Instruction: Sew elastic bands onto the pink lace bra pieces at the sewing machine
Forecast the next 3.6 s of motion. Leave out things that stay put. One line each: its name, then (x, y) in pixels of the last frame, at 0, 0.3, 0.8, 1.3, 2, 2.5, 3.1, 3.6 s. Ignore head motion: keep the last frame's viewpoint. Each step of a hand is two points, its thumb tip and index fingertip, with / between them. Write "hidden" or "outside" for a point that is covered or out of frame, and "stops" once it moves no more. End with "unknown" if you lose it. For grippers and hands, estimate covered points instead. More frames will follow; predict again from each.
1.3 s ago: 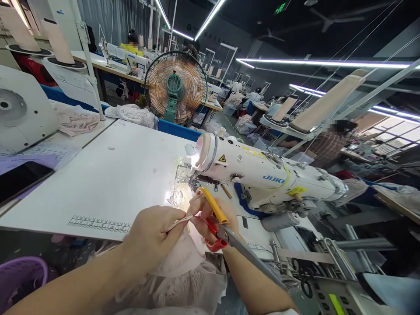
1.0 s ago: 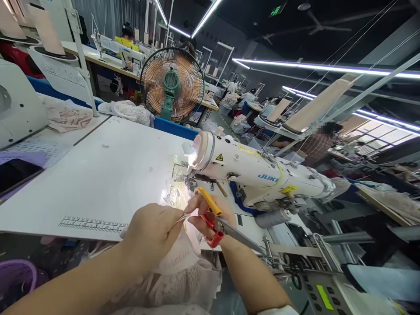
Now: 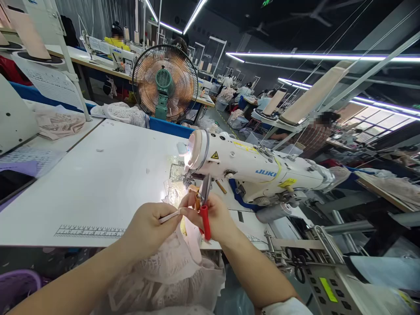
red and yellow handled scissors: (203, 207) (200, 223) (199, 230) (199, 230) (197, 226) (187, 221) (183, 225) (187, 229)
pink lace bra piece: (172, 255) (164, 252) (164, 254) (164, 255) (163, 254) (166, 253) (166, 249) (166, 249)
left hand: (183, 213)/(172, 233) (180, 212)/(166, 222) (181, 214)/(169, 221) (180, 214)/(166, 222) (177, 213)/(167, 223) (165, 219)/(168, 220) (160, 209)/(156, 205) (162, 203)/(163, 209)
right hand: (178, 216)/(192, 210) (192, 243)/(196, 228) (187, 250)/(203, 232) (186, 252)/(204, 234) (181, 234)/(203, 231) (176, 234)/(197, 225) (172, 231)/(180, 226) (179, 233)/(186, 232)

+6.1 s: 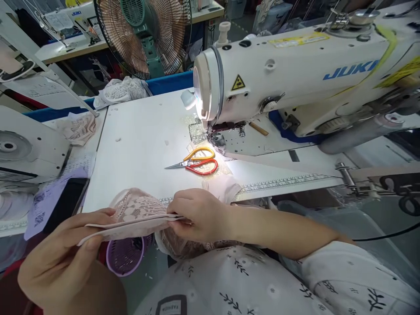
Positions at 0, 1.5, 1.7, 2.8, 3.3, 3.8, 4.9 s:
pink lace bra piece: (141, 217) (154, 273) (164, 252) (192, 220) (248, 222) (207, 235) (185, 217)
right hand: (174, 217)/(174, 222) (187, 240)/(203, 240) (191, 234)/(197, 233) (271, 191)/(258, 189) (291, 187)/(283, 185) (286, 206)/(289, 212) (200, 214)/(204, 208)

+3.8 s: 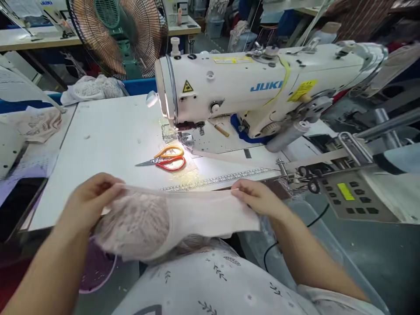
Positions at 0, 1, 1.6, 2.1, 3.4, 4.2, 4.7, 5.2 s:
pink lace bra piece: (167, 220) (149, 206) (145, 208) (145, 208) (141, 216) (141, 219) (140, 217) (147, 215)
left hand: (129, 183)/(122, 185) (124, 187)/(121, 184) (117, 188)/(115, 192) unknown
right hand: (234, 192)/(237, 198) (163, 204)/(168, 199) (164, 208)/(167, 205) (172, 207)/(174, 209) (174, 213)/(176, 217) (175, 215)/(179, 218) (174, 211)/(178, 213) (177, 210)/(184, 212)

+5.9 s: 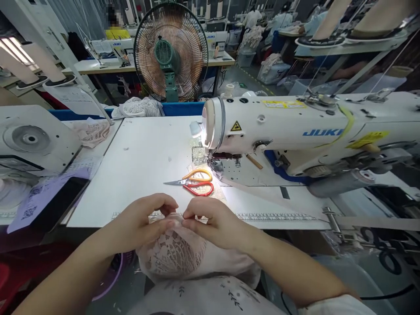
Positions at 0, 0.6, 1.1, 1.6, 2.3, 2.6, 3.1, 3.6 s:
red and yellow handled scissors: (192, 183) (192, 183) (190, 184) (211, 209) (217, 213) (217, 214) (217, 216) (220, 195)
left hand: (172, 219)/(174, 216) (180, 216)/(179, 223) (178, 215)/(173, 221) (177, 217)/(171, 224) (179, 219)/(177, 223) (179, 220)/(179, 224) (182, 221)/(180, 225) (176, 214)/(172, 220)
right hand: (182, 220)/(187, 229) (183, 221)/(189, 227) (197, 184)/(198, 186) (208, 226)/(221, 205) (212, 231)/(227, 213) (211, 236)/(225, 214) (213, 228)/(231, 213) (212, 208)/(231, 200)

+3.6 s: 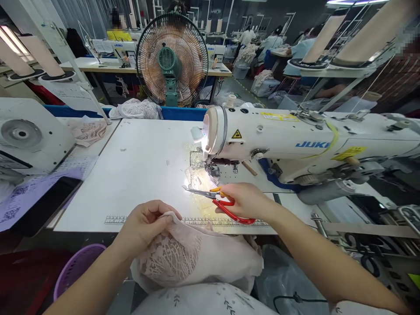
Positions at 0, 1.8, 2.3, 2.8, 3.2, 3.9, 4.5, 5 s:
red and yellow handled scissors: (219, 199) (248, 178) stops
pink lace bra piece: (190, 254) hidden (177, 187) (163, 183) (176, 180) (163, 180) stops
right hand: (211, 212)/(229, 204) (129, 183)/(130, 191) (192, 189)/(192, 186) (205, 187)/(203, 186) (204, 184)/(207, 186) (195, 256)/(193, 231) (205, 223)/(205, 206) (210, 229)/(210, 212)

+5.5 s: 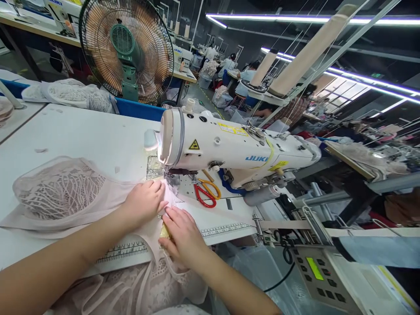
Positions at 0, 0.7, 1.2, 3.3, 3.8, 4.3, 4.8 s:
red and yellow handled scissors: (205, 190) (205, 190) (203, 191) (206, 179) stops
pink lace bra piece: (98, 199) (98, 196) (98, 195) (113, 185) (103, 183) (95, 205) (101, 198)
left hand: (164, 202)/(160, 194) (164, 198)/(165, 188) (161, 195)/(164, 183) (160, 194)/(158, 184) (137, 197)/(139, 183) (49, 210)/(63, 182) (90, 160)/(87, 164)
right hand: (158, 242)/(161, 220) (163, 237)/(165, 217) (206, 195)/(199, 187) (165, 208)/(166, 204) (158, 217)/(161, 214) (177, 206)/(168, 208) (170, 188)/(163, 187)

